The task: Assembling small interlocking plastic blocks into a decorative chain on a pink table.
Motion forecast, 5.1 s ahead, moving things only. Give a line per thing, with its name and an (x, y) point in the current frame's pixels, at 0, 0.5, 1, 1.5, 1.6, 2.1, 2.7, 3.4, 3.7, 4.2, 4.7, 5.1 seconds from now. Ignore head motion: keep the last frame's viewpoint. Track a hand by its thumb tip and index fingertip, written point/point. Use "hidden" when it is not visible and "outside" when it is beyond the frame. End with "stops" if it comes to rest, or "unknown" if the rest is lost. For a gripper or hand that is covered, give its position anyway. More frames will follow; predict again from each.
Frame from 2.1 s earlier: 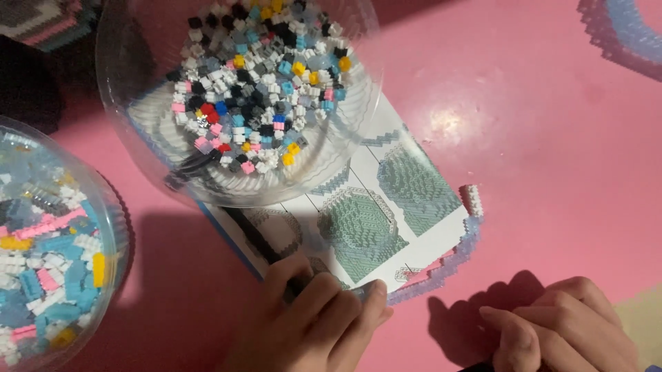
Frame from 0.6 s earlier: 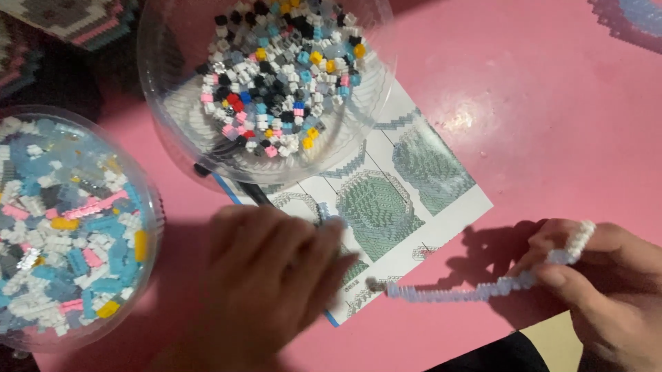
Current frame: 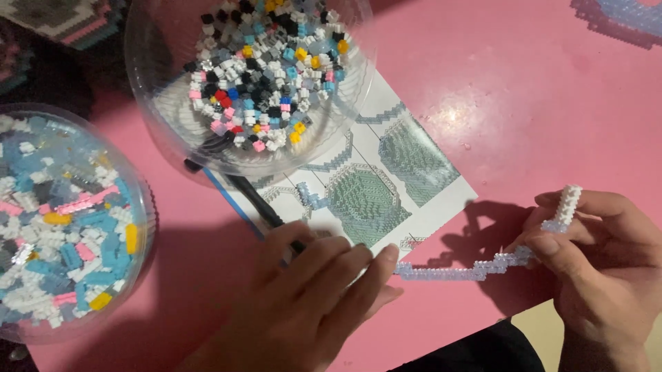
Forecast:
curved translucent blue and white block chain: (494, 267) (505, 307) (461, 302) (453, 292) (447, 289) (444, 290) (444, 290) (442, 288) (442, 289) (442, 288) (440, 294) (451, 300)
left hand: (402, 282)/(388, 253) (439, 358)/(416, 290) (407, 319)/(413, 302) (400, 293)/(423, 314) (401, 294)/(418, 328) (403, 296)/(425, 319) (397, 292)/(406, 346) (395, 290)/(417, 322) (398, 291)/(420, 321) (397, 291)/(415, 329) (422, 319)/(415, 312) (414, 319)/(411, 311)
right hand: (535, 235)/(550, 203) (551, 281)/(573, 252) (514, 277)/(532, 237) (506, 263)/(517, 221) (500, 257)/(512, 222) (492, 250)/(506, 216) (490, 243)/(501, 209) (483, 236)/(491, 203) (483, 238)/(492, 203) (482, 238)/(492, 203) (481, 248)/(495, 216) (498, 269)/(521, 242)

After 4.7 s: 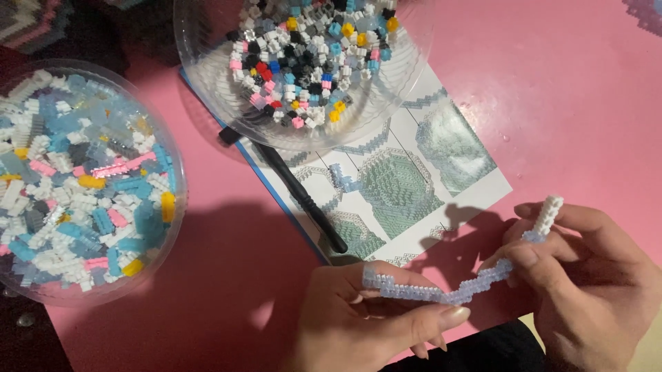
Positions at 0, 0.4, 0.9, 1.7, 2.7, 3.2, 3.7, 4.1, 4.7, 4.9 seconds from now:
curved translucent blue and white block chain: (473, 286) (485, 292) (489, 290) (492, 291) (489, 298) (494, 281) (499, 279) (513, 322) (496, 284) (491, 282)
left hand: (458, 308)/(449, 301) (453, 308)/(448, 300) (455, 306)/(459, 313) (454, 315)/(462, 309) (454, 311)/(451, 313) (446, 312)/(455, 302) (445, 307)/(457, 317) (447, 301)/(455, 295) (416, 260)/(434, 317) (407, 264)/(433, 290)
right hand: (515, 243)/(530, 212) (532, 266)/(556, 240) (525, 296)/(538, 232) (467, 302)/(468, 311) (474, 310)/(471, 311) (489, 288)/(490, 289) (497, 284)/(494, 295) (502, 333)/(499, 334) (524, 318)/(533, 296) (519, 313)/(534, 290)

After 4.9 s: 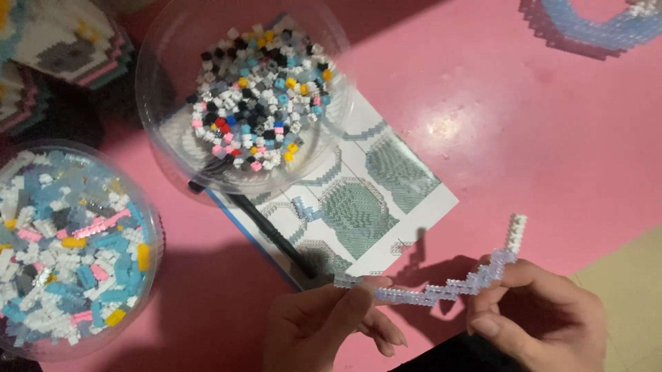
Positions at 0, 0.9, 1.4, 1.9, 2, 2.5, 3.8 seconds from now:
curved translucent blue and white block chain: (445, 292) (443, 282) (438, 287) (438, 285) (438, 283) (448, 292) (442, 335)
left hand: (364, 286)/(396, 306) (363, 291)/(388, 283) (372, 296)/(396, 291) (373, 292)/(401, 290) (373, 291)/(400, 291) (382, 293)/(400, 304) (399, 322)/(401, 322)
right hand: (475, 318)/(488, 294) (485, 280)/(476, 280) (458, 304)/(531, 196) (426, 304)/(508, 187) (433, 320)/(514, 187) (598, 218)/(543, 180) (395, 254)/(380, 254)

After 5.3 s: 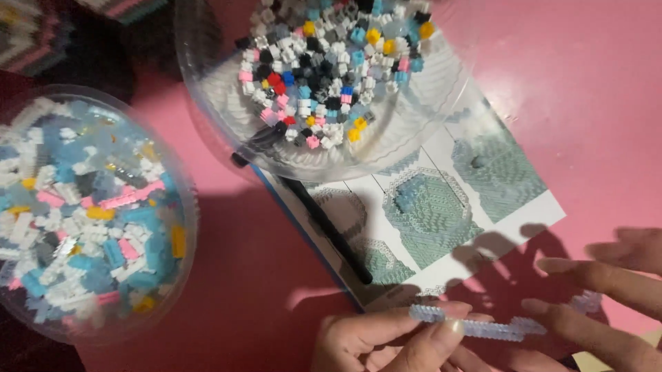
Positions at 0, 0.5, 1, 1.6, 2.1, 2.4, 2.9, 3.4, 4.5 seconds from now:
curved translucent blue and white block chain: (517, 329) (495, 298) (474, 268) (486, 292) outside stops
small black hammer: (316, 215) (316, 215) (316, 215) (316, 215) (316, 215) (316, 215) (316, 215) (274, 198) (639, 260)
left hand: (459, 325)/(468, 307) (421, 243)/(428, 232) (496, 336)/(490, 309) (446, 325)/(460, 280) (448, 350)/(474, 291) (440, 332)/(461, 289) (440, 332)/(465, 290) (423, 306)/(438, 278) (454, 348)/(483, 291)

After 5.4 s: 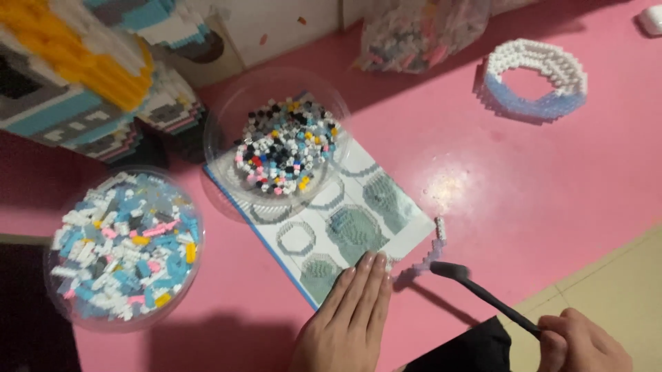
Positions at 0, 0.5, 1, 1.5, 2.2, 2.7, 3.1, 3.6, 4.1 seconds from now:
curved translucent blue and white block chain: (418, 270) (418, 270) (418, 270) (418, 270) (418, 270) (418, 270) (400, 262) (396, 258) (372, 262)
small black hammer: (490, 300) (461, 309) (456, 317) (453, 290) (502, 188) (479, 140) stops
left hand: (377, 308)/(389, 268) (384, 323)/(381, 275) (408, 340)/(384, 272) (377, 343)/(346, 254) (384, 340)/(352, 253) (372, 321)/(392, 283) (372, 300)/(381, 278) (379, 288)/(370, 286) (365, 290)/(376, 285)
right hand: (552, 318)/(537, 327) (531, 326)/(519, 336) (529, 323)/(511, 336) (538, 304)/(517, 300) (565, 206)/(566, 225) (503, 192)/(503, 165) (432, 305)/(441, 212) (436, 299)/(432, 241) (398, 309)/(407, 290)

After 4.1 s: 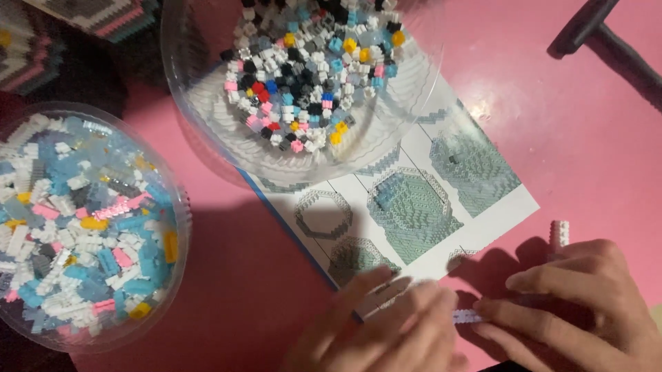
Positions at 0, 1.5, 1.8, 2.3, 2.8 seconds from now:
curved translucent blue and white block chain: (474, 315) (477, 284) (480, 286) (483, 288) (492, 295)
left hand: (448, 343)/(455, 318) (413, 280)/(398, 262) (414, 277)/(397, 282) (417, 277)/(403, 268) (417, 308)/(407, 268)
right hand: (467, 326)/(483, 301) (493, 316)/(528, 212) (505, 319)/(525, 228) (502, 319)/(487, 298) (525, 340)/(529, 252)

